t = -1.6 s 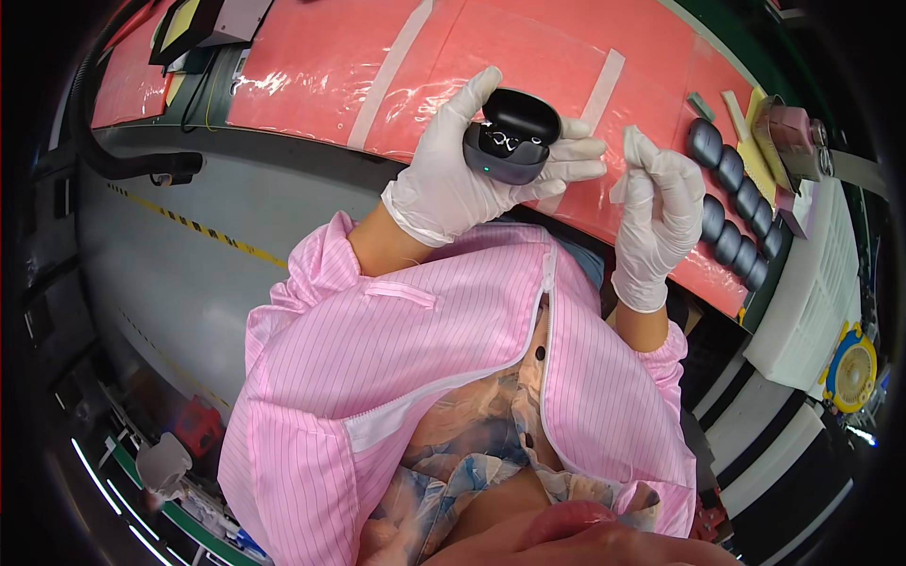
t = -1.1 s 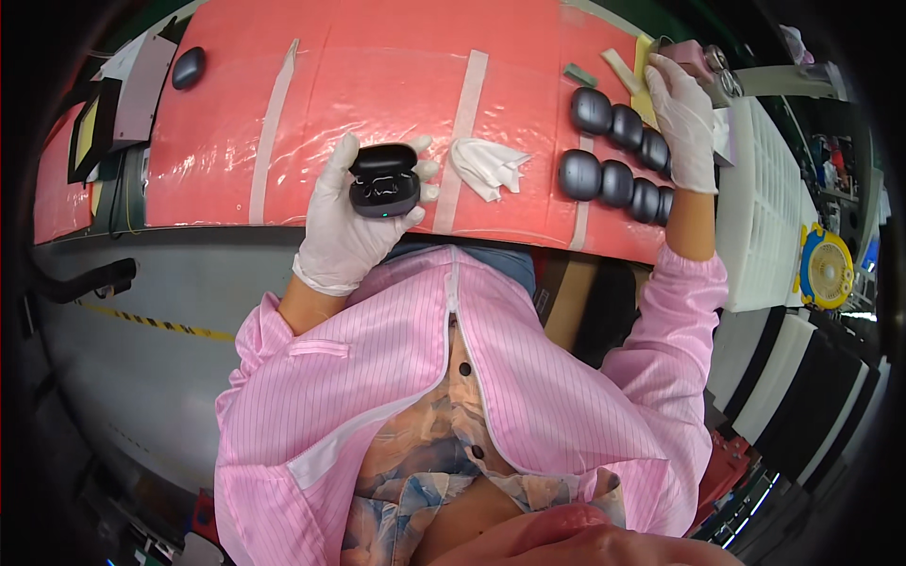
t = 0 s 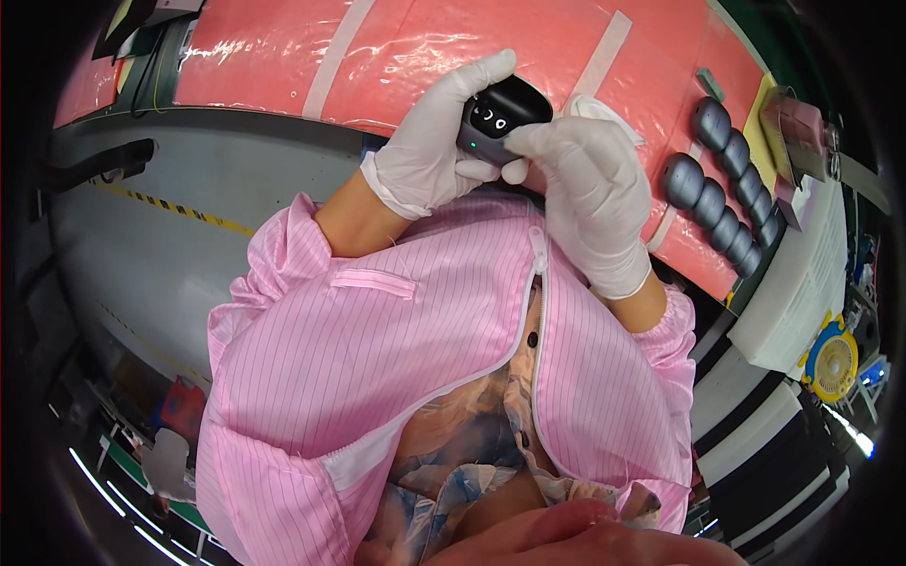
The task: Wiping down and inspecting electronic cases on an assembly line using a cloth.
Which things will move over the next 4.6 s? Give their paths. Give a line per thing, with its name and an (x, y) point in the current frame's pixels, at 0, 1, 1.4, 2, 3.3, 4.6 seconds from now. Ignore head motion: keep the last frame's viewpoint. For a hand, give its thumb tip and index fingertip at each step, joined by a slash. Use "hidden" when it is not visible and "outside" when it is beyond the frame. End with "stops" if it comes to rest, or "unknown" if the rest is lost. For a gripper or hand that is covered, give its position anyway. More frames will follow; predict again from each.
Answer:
left hand: (495, 54)/(522, 106) (512, 60)/(535, 115) (506, 58)/(532, 120) (516, 61)/(535, 119) (506, 58)/(535, 120) (490, 54)/(520, 114)
right hand: (539, 159)/(524, 136) (542, 166)/(528, 146) (561, 156)/(563, 138) (542, 161)/(537, 145) (552, 137)/(554, 122) (545, 142)/(540, 122)

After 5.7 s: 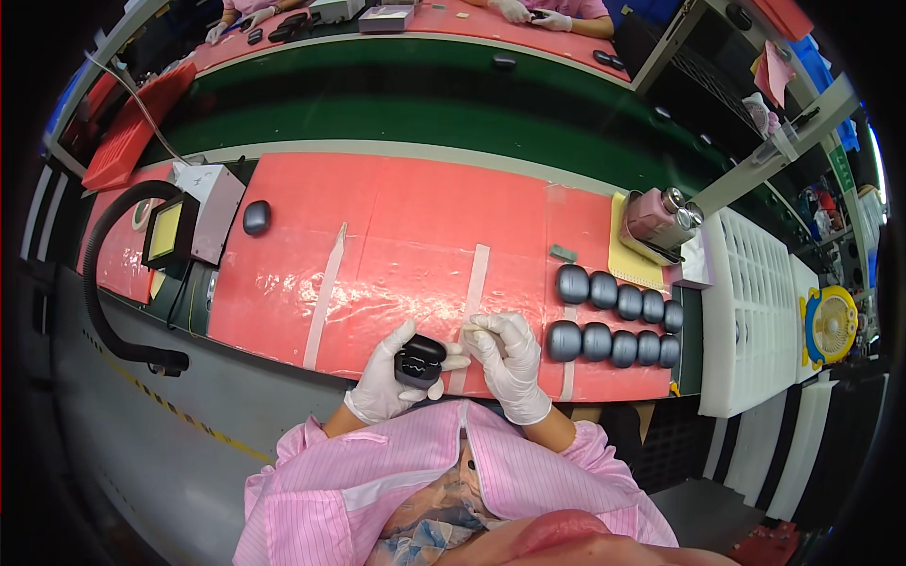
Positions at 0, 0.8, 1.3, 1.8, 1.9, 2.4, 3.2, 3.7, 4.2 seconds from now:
dark gray earbud case: (419, 362) (421, 362) (280, 387) (217, 351) (212, 352) (231, 362) (385, 329) (400, 348) (398, 365)
white wiping cloth: (470, 339) (470, 339) (470, 339) (470, 339) (470, 339) (470, 339) (470, 339) (403, 375) (408, 384)
flat cream-colored stick: (471, 327) (473, 323) (479, 319) (475, 320) (475, 326) (603, 218) (588, 242) stops
left hand: (403, 316)/(455, 346) (404, 318)/(455, 347) (248, 370)/(283, 359) (200, 341)/(212, 342) (196, 346)/(208, 341) (210, 359)/(224, 347) (341, 295)/(409, 292) (363, 316)/(426, 317) (363, 329)/(427, 335)
right hand: (477, 331)/(476, 318) (477, 330)/(477, 317) (485, 328)/(484, 316) (483, 328)/(484, 317) (499, 327)/(497, 316) (602, 223)/(607, 209) (525, 330)/(522, 310) (434, 375)/(409, 373) (429, 388)/(408, 385)

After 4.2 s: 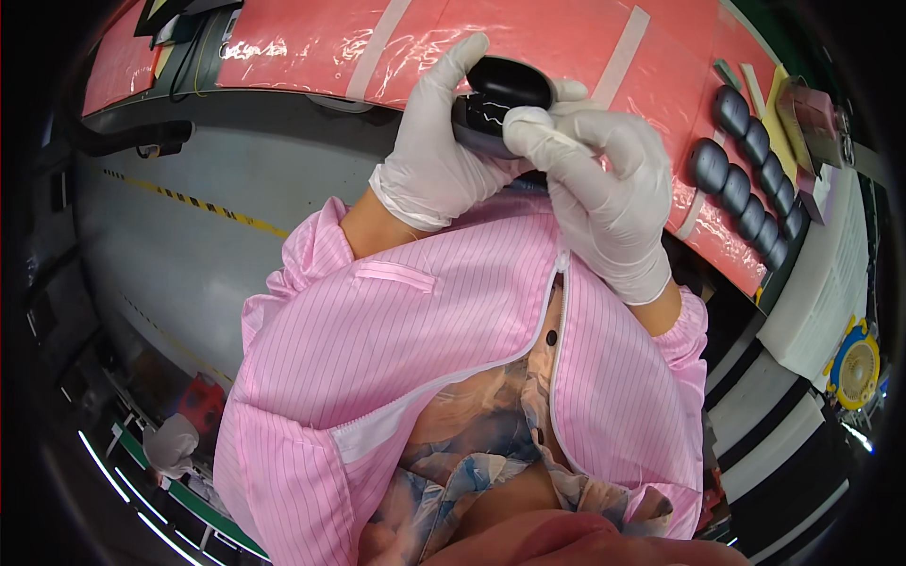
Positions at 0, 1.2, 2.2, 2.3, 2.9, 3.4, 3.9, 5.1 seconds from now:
dark gray earbud case: (501, 108) (519, 130) (523, 91) (516, 105) (524, 98) (521, 108) (520, 97) (527, 87)
white wiping cloth: (527, 130) (594, 130) (503, 136) (493, 170) (518, 124) (570, 120) (525, 176) (540, 125)
left hand: (462, 42)/(554, 80) (494, 92)/(563, 90) (474, 62)/(547, 62) (459, 58)/(557, 68) (466, 62)/(553, 60) (464, 61)/(556, 56) (479, 63)/(542, 43) (479, 37)/(549, 51)
right hand: (543, 152)/(523, 135) (602, 152)/(589, 133) (518, 145)/(505, 119) (521, 165)/(499, 149) (538, 148)/(518, 123) (585, 149)/(568, 123) (546, 173)/(539, 153) (557, 151)/(542, 131)

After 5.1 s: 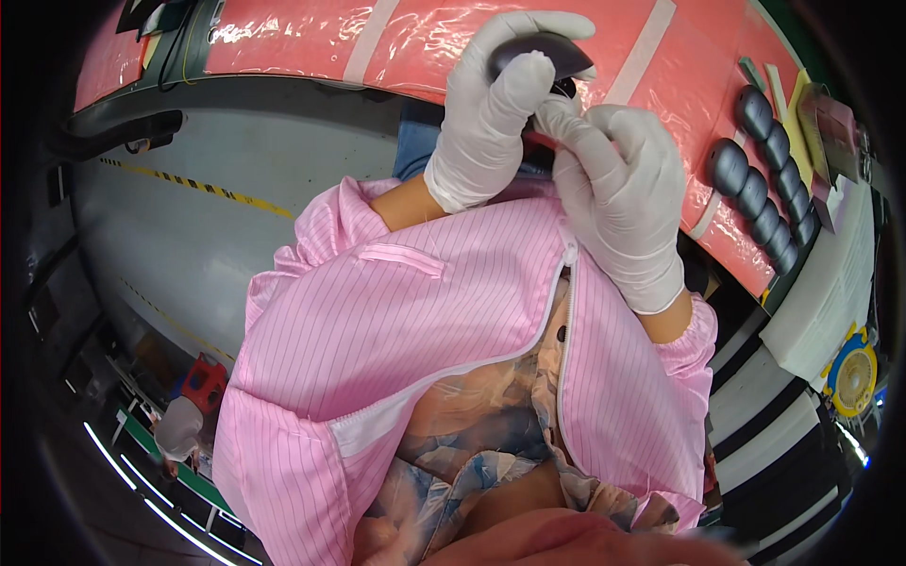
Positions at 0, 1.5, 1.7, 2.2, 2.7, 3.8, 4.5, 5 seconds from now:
dark gray earbud case: (545, 75) (559, 104) (563, 107) (539, 61) (424, 89) (426, 43) (541, 106) (566, 120)
white wiping cloth: (555, 115) (667, 102) (636, 110) (538, 107) (598, 55) (640, 64) stops
left hand: (494, 20)/(569, 36) (503, 10)/(618, 62) (509, 19)/(624, 86) (500, 49)/(567, 26) (323, 85)/(487, 35) (336, 4)/(480, 9) (496, 28)/(610, 63) (541, 88)/(618, 100)
right hand: (573, 144)/(559, 124) (666, 124)/(677, 108) (641, 129)/(645, 106) (562, 128)/(546, 113) (608, 72)/(597, 46) (651, 113)/(656, 86) (637, 127)/(640, 105) (577, 169)/(593, 75)

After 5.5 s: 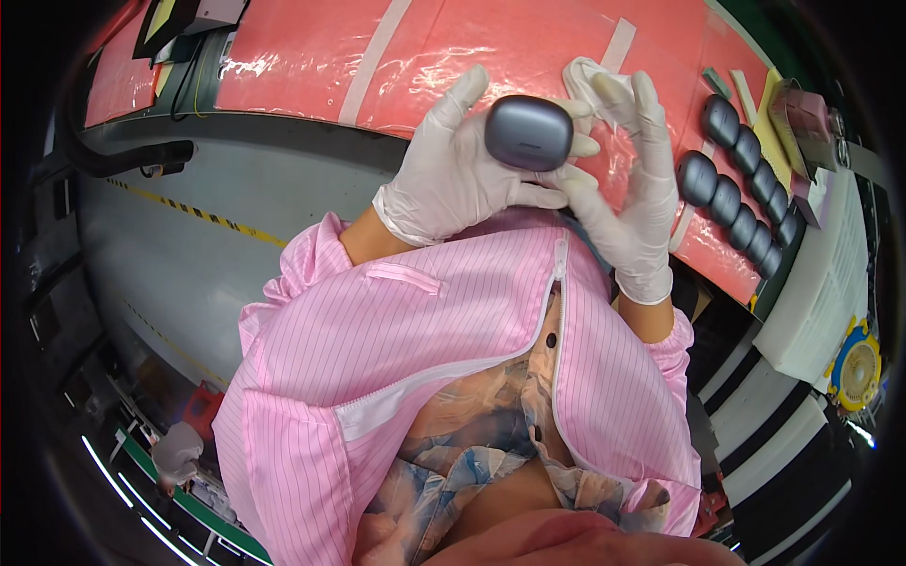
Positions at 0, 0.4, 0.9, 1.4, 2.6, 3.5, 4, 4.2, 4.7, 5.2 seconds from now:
dark gray earbud case: (528, 133) (511, 129) (530, 118) (516, 121) (696, 86) stops
dark gray earbud case: hidden outside outside outside (529, 34) (587, 118) (469, 156) (323, 177) (235, 139) (252, 162)
white wiping cloth: (592, 85) (535, 123) (521, 141) (571, 60) (638, 67) (638, 67) (575, 59) (562, 63) (556, 83) (845, 141)
left hand: (481, 69)/(582, 118) (481, 77)/(557, 97) (542, 156)/(526, 42) (536, 151)/(509, 30) (490, 29)/(543, 19) (533, 149)/(533, 92) (440, 139)/(515, 128) (287, 152)/(361, 150) (210, 134)/(224, 130) (219, 142)/(271, 131)
right hand: (571, 157)/(614, 79) (579, 135)/(567, 113) (557, 159)/(539, 135) (580, 126)/(566, 58) (527, 97)/(561, 15) (594, 109)/(591, 71) (558, 73)/(573, 61) (567, 78)/(572, 60) (566, 98)/(557, 83) (840, 140)/(840, 128)

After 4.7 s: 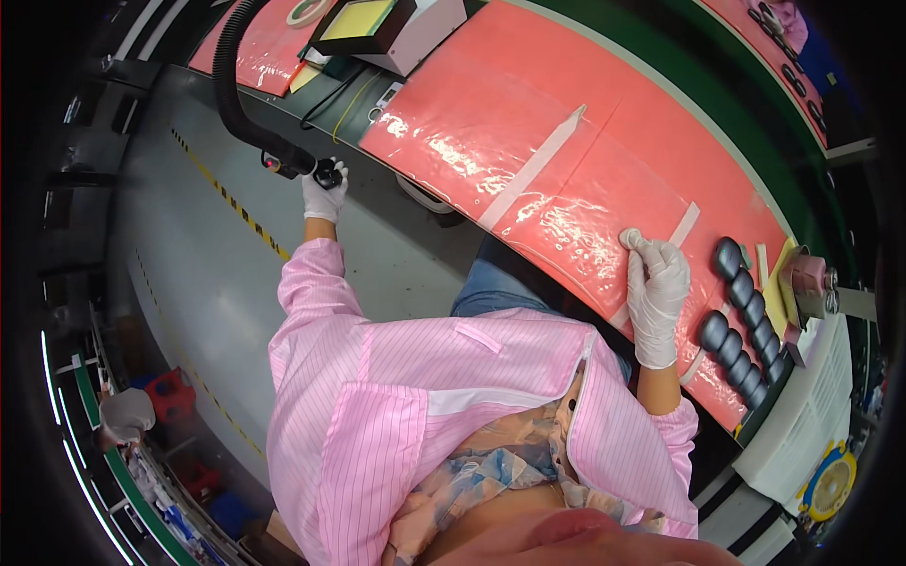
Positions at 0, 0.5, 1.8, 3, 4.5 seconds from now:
dark gray earbud case: (327, 174) (358, 209) (635, 286) (621, 279) (622, 268)
white wiping cloth: (631, 239) (834, 283) (647, 279) (632, 283) (602, 318)
left hand: (310, 158)/(321, 161) (341, 177)/(387, 190) (605, 217)/(652, 255) (588, 206)/(640, 252) (594, 255)/(626, 221)
right hand: (634, 252)/(632, 239) (829, 283)/(832, 273) (652, 295)/(650, 285) (625, 302)/(621, 286) (607, 318)/(610, 305)

